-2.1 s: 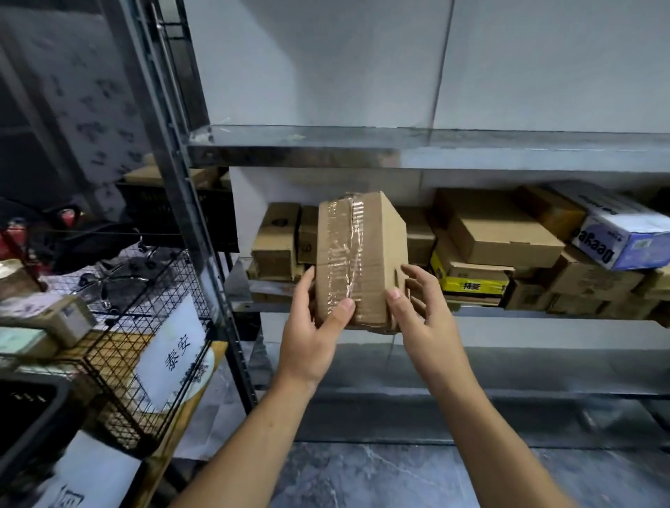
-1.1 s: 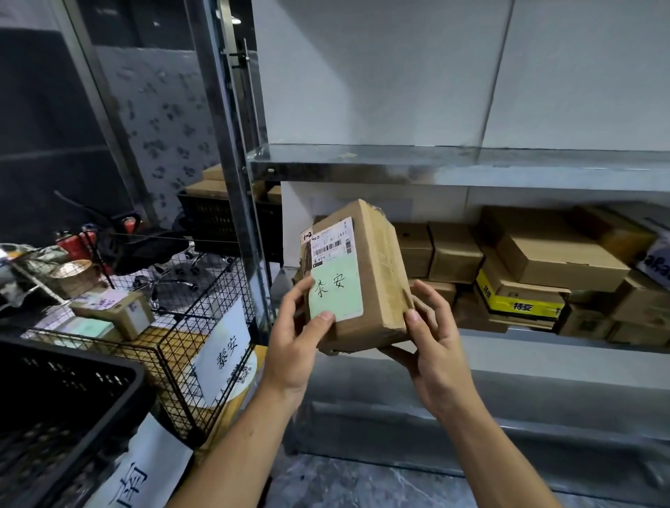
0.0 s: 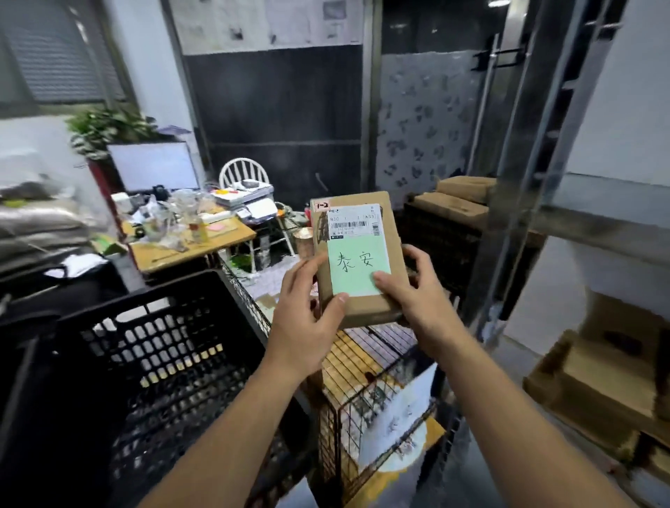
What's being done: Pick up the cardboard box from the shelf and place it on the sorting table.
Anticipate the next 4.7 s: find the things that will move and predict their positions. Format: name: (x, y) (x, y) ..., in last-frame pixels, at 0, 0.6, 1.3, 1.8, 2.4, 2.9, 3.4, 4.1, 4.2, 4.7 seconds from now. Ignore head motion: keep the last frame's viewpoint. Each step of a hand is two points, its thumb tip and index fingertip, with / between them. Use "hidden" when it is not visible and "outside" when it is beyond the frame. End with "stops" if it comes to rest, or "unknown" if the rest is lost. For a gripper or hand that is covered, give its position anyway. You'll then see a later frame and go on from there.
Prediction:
taped cardboard box with green note: (358, 259) (327, 296) (327, 333) (328, 340) stops
left hand: (343, 291)/(326, 250) (291, 294)/(273, 276) (281, 300)/(268, 286) (281, 301)/(269, 287) (288, 294)/(274, 277) (327, 291)/(319, 268) (441, 362)/(441, 325) outside outside unknown
right hand: (375, 275)/(398, 246) (331, 292)/(338, 281) (335, 334)/(338, 320) (331, 338)/(336, 326) (329, 313)/(334, 305) (366, 297)/(373, 275) (505, 405)/(521, 370) unknown

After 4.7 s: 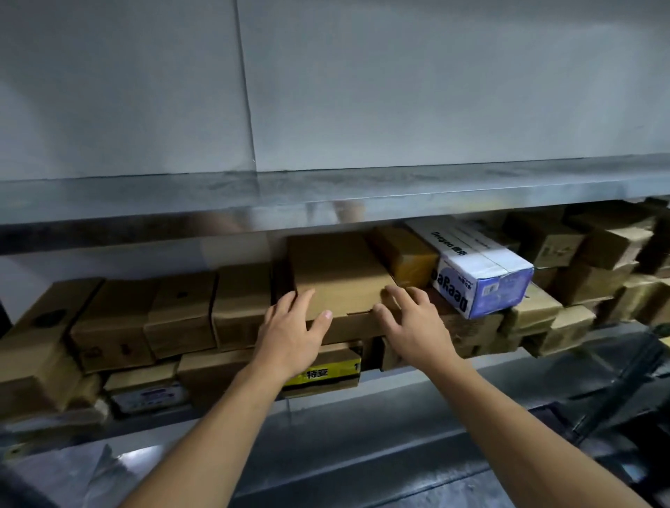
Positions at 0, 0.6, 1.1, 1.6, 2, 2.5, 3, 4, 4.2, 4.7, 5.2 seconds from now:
flat cardboard box with blue note: (340, 283) (344, 303) (326, 394) outside outside outside outside outside outside outside outside
left hand: (327, 309)/(312, 285) (311, 325)/(312, 299) (284, 456)/(263, 393) outside outside outside outside outside outside outside outside
right hand: (375, 302)/(385, 284) (395, 312)/(395, 293) (396, 431)/(394, 391) outside/(307, 488) outside outside outside outside outside outside outside

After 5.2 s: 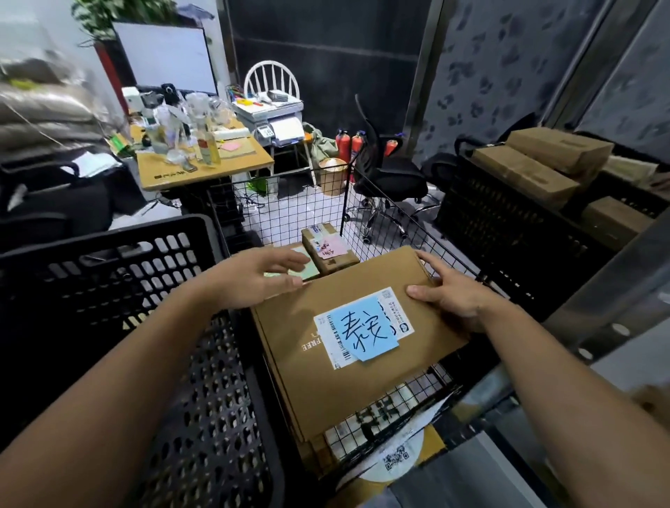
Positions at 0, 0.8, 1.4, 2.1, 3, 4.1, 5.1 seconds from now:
flat cardboard box with blue note: (358, 335) (364, 402) (355, 397) stops
left hand: (305, 279)/(312, 261) (289, 290)/(281, 263) (288, 290)/(282, 262) (412, 336)/(429, 286) unknown
right hand: (402, 296)/(411, 254) (391, 353)/(395, 308) (371, 308)/(381, 290) (487, 405)/(509, 374) unknown

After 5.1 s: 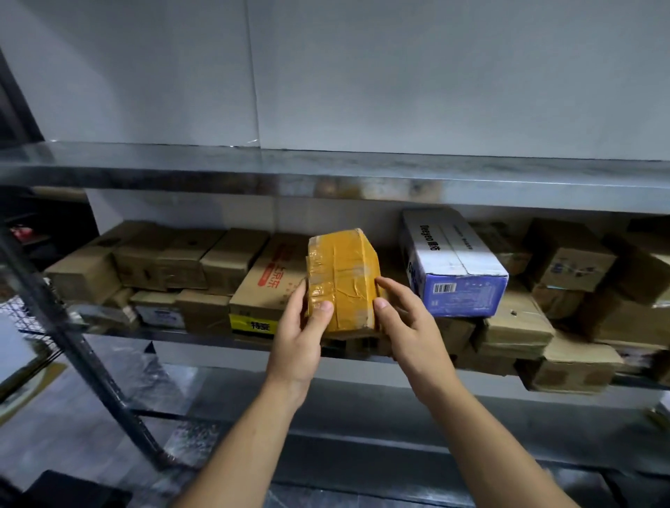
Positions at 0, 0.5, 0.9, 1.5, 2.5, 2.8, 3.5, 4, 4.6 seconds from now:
small yellow-taped box: (342, 283) (331, 297) (216, 291) outside outside outside outside outside outside
left hand: (333, 299)/(324, 274) (308, 319)/(293, 281) (208, 314)/(175, 279) outside outside outside outside outside outside
right hand: (372, 294)/(374, 273) (362, 310)/(362, 289) (264, 293)/(258, 276) outside outside outside outside outside outside

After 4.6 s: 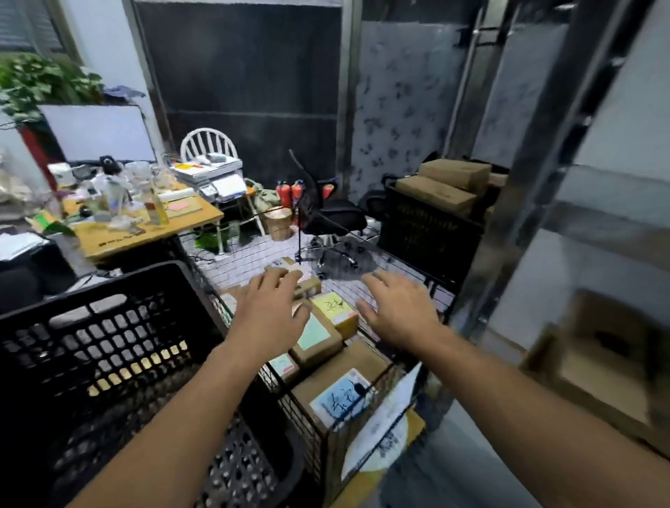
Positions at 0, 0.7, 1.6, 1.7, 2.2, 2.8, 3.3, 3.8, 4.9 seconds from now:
left hand: (309, 299)/(298, 266) outside unknown
right hand: (357, 298)/(365, 274) outside unknown

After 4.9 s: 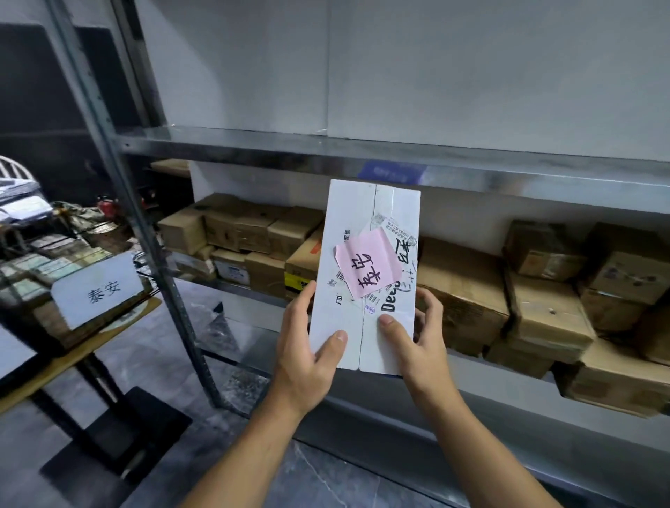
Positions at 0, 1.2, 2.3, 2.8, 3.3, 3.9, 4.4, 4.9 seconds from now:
white and purple Deeyeo box: (366, 277) (34, 246) outside outside outside outside outside outside
left hand: (342, 328)/(313, 283) outside outside outside outside outside outside (37, 216)/(49, 205)
right hand: (381, 319)/(408, 289) (71, 263)/(92, 239) (16, 210)/(24, 200) (13, 244)/(19, 236) (0, 249)/(11, 246) outside/(5, 242) outside/(2, 216) (73, 223)/(101, 219)

